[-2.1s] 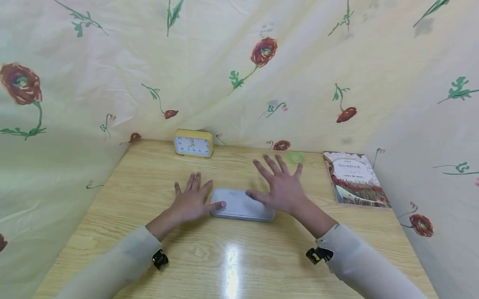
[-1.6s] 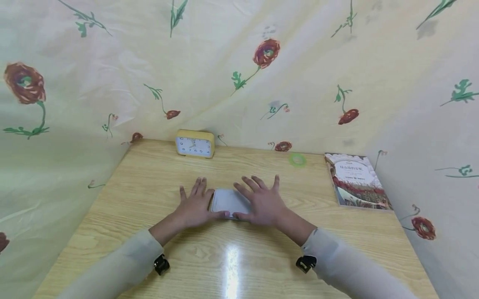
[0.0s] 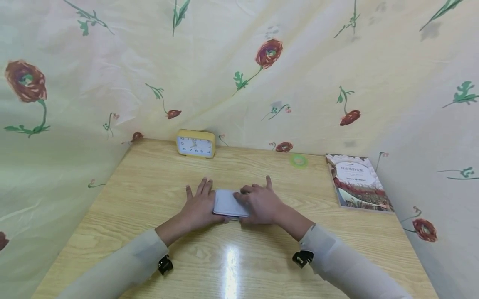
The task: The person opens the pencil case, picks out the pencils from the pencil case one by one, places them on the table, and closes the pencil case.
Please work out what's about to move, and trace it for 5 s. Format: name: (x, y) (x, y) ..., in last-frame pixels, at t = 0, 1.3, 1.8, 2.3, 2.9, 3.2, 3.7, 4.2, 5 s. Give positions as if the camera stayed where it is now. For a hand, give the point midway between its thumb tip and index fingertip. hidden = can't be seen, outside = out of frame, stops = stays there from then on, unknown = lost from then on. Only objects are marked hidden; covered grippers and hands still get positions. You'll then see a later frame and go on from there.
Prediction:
left hand: (230, 206) (230, 205) (230, 207) (230, 206) (231, 195) unknown
right hand: (244, 208) (269, 180) (266, 184) (263, 195) (262, 197) (261, 197) (244, 198) stops

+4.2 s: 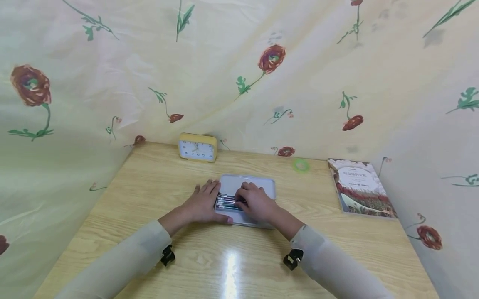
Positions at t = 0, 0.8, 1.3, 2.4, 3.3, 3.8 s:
red striped pencil: hidden (250, 202) (250, 202) (274, 197) (311, 207) (309, 205)
right hand: (243, 203) (242, 204) (243, 203) (271, 199) (308, 207) (307, 205)

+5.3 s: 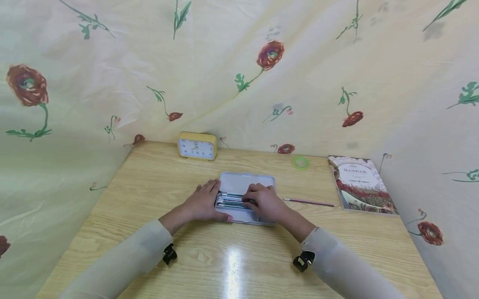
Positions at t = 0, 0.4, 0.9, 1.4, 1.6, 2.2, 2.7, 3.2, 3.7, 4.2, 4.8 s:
red striped pencil: hidden hidden hidden hidden hidden (249, 198) (266, 198) (294, 197) (311, 204) stops
right hand: (251, 204) (249, 203) (247, 204) (246, 202) (245, 202) (247, 200) (263, 199) (295, 198) (312, 206) (312, 205) (309, 203)

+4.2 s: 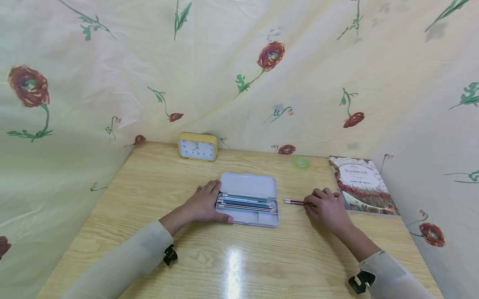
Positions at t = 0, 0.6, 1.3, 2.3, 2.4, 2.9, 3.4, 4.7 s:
dark green striped pencil: hidden hidden hidden hidden hidden (246, 198) (250, 197) (302, 199)
right hand: (313, 206) (310, 204) (266, 204) (250, 203) (250, 203) (249, 203) (244, 202) (300, 199)

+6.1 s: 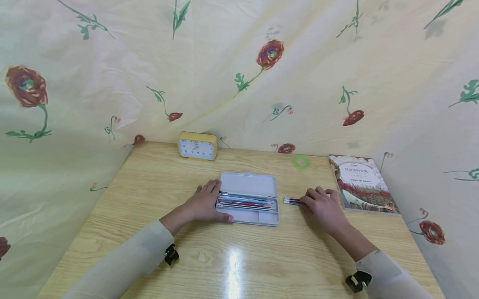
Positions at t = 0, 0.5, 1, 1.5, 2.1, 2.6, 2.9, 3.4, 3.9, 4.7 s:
light blue pencil: hidden hidden hidden hidden (245, 198) (247, 196) (251, 195) (275, 196) (307, 202) (310, 207)
right hand: (309, 204) (280, 201) (269, 203) (268, 201) (250, 199) (246, 199) (255, 195) (280, 198) (309, 204) (314, 208)

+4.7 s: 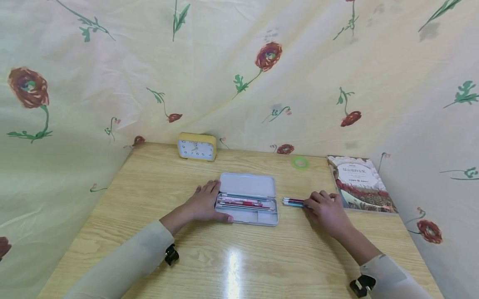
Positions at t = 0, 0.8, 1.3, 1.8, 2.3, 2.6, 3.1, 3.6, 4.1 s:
right hand: (313, 208) (300, 203) (273, 201) (269, 199) (268, 200) (268, 200) (257, 197) (245, 198) (248, 197)

